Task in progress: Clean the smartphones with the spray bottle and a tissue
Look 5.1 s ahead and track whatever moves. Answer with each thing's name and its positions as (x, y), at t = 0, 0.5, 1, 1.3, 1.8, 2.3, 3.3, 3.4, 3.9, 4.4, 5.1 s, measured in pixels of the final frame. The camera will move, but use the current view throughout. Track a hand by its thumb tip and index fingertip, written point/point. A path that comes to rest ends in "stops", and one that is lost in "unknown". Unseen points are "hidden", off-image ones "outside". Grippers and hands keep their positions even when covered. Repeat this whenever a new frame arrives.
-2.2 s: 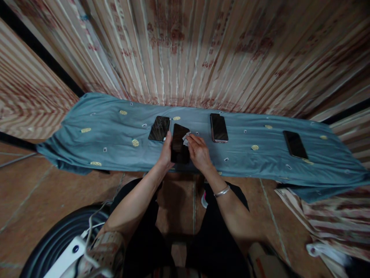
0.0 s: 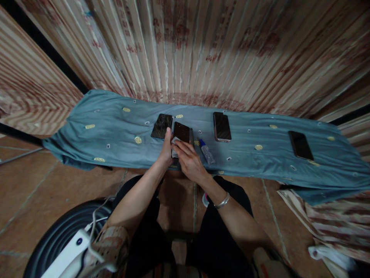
black smartphone: (180, 139) (177, 138) (175, 137) (177, 139) (182, 143) (183, 145) (186, 151) (186, 152) (186, 152) (183, 149) (182, 142)
white tissue: (175, 146) (172, 149) (180, 148) (184, 144) (189, 138) (190, 136) (191, 135) (190, 135) (188, 133) (182, 137) (174, 144)
left hand: (169, 130)/(185, 131) (164, 126)/(180, 124) (160, 124)/(179, 125) (166, 126)/(182, 126) (173, 129)/(188, 131) (174, 133)/(189, 133) (184, 138)/(192, 139) (184, 139)/(193, 139) (183, 138)/(191, 137) (177, 136)/(188, 135) (171, 131)/(183, 136)
right hand: (180, 155)/(169, 145) (179, 157)/(168, 148) (186, 156)/(177, 147) (189, 151)/(181, 143) (192, 144)/(186, 135) (193, 142)/(188, 134) (195, 140)/(189, 128) (195, 140)/(188, 128) (192, 142)/(184, 131) (186, 147)/(176, 138) (180, 155)/(168, 146)

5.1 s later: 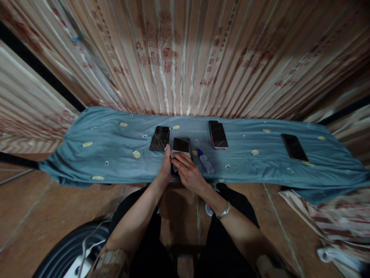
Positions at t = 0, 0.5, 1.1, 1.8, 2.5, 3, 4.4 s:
black smartphone: (180, 154) (176, 152) (171, 151) (175, 154) (181, 158) (183, 161) (186, 166)
white tissue: (173, 158) (171, 161) (171, 161) (178, 155) (180, 151) (183, 148) (193, 149)
left hand: (170, 145)/(182, 149) (164, 141)/(180, 143) (156, 143)/(175, 141) (163, 142)/(179, 142) (171, 148)/(183, 144) (177, 149)/(186, 146) (179, 147)/(191, 147)
right hand: (180, 168)/(168, 160) (172, 172)/(165, 163) (174, 170)/(166, 166) (183, 164)/(173, 157) (184, 162)/(175, 150) (185, 159)/(178, 146) (195, 150)/(191, 142)

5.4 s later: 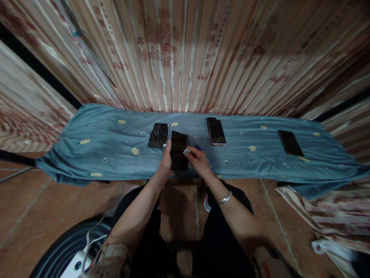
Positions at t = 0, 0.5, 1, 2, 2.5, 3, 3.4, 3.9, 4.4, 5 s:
black smartphone: (179, 151) (183, 150) (185, 148) (179, 147) (179, 152) (184, 154) (184, 153) (195, 155) (194, 153) (192, 152)
white tissue: (192, 148) (192, 149) (193, 150) (183, 148) (178, 145) (185, 140) (185, 142) (196, 144) stops
left hand: (171, 139)/(184, 140) (178, 143)/(176, 141) (194, 153)/(186, 145) (181, 143)/(182, 145) (176, 145)/(180, 144) (186, 153)/(190, 153) (185, 150)/(188, 151) (199, 158)/(197, 152) (197, 153)/(198, 150) (194, 152)/(194, 150)

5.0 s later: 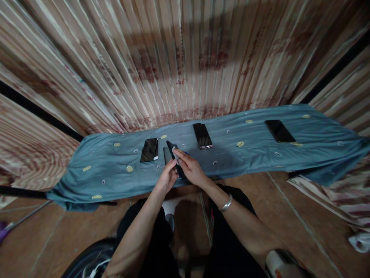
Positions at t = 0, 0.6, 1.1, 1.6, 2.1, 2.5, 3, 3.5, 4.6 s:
black smartphone: (176, 161) (180, 164) (181, 167) (181, 169) (181, 169) (179, 166) (173, 164) (174, 166) (164, 169)
white tissue: (175, 152) (176, 151) (178, 150) hidden hidden hidden hidden hidden (174, 183)
left hand: (178, 160)/(179, 158) (182, 162)/(182, 160) (184, 165)/(183, 160) (184, 171)/(184, 163) (183, 173)/(182, 162) (180, 169)/(174, 160) (177, 166)/(172, 157) (175, 166)/(175, 161) (159, 159)/(162, 162)
right hand: (179, 160)/(171, 150) (182, 160)/(171, 152) (182, 159)/(173, 148) (184, 155)/(177, 144) (180, 153)/(176, 147) (178, 155)/(173, 151) (170, 160)/(168, 160) (170, 163)/(168, 162) (168, 177)/(163, 175)

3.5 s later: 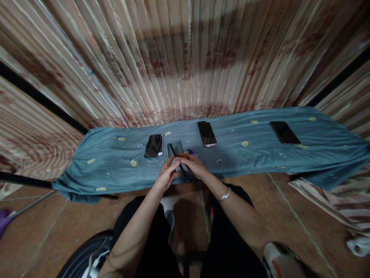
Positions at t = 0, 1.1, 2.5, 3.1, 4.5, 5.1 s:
black smartphone: (179, 162) (169, 164) (164, 158) (165, 160) (178, 164) (186, 171)
white tissue: hidden (178, 178) (184, 178) (182, 170) hidden hidden
left hand: (181, 161)/(179, 156) (165, 154)/(167, 157) (175, 160)/(160, 149) (171, 157)/(159, 150) (177, 162)/(177, 158) (187, 169)/(189, 161)
right hand: (176, 158)/(172, 157) (173, 172)/(168, 171) (175, 169)/(175, 171) (178, 165)/(172, 162) (180, 164)/(172, 154) (185, 158)/(177, 147)

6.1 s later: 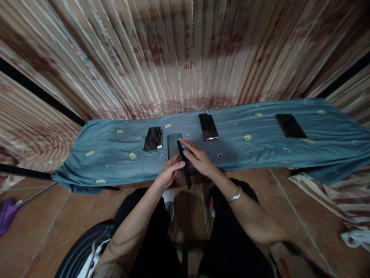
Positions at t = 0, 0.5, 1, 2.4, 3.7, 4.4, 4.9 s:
black smartphone: (184, 164) (183, 163) (179, 159) (166, 152) (170, 151) stops
white tissue: hidden hidden hidden (186, 172) (186, 165) stops
left hand: (185, 163)/(188, 154) (184, 162)/(186, 154) (178, 156)/(182, 153) (165, 148)/(163, 150) (174, 152)/(169, 148) (173, 150)/(170, 149) (171, 148)/(167, 152)
right hand: (183, 151)/(177, 140) (182, 150)/(177, 143) (181, 153)/(174, 150) (183, 167)/(176, 162) (178, 159)/(173, 154) (180, 160)/(172, 155) (180, 162)/(173, 158)

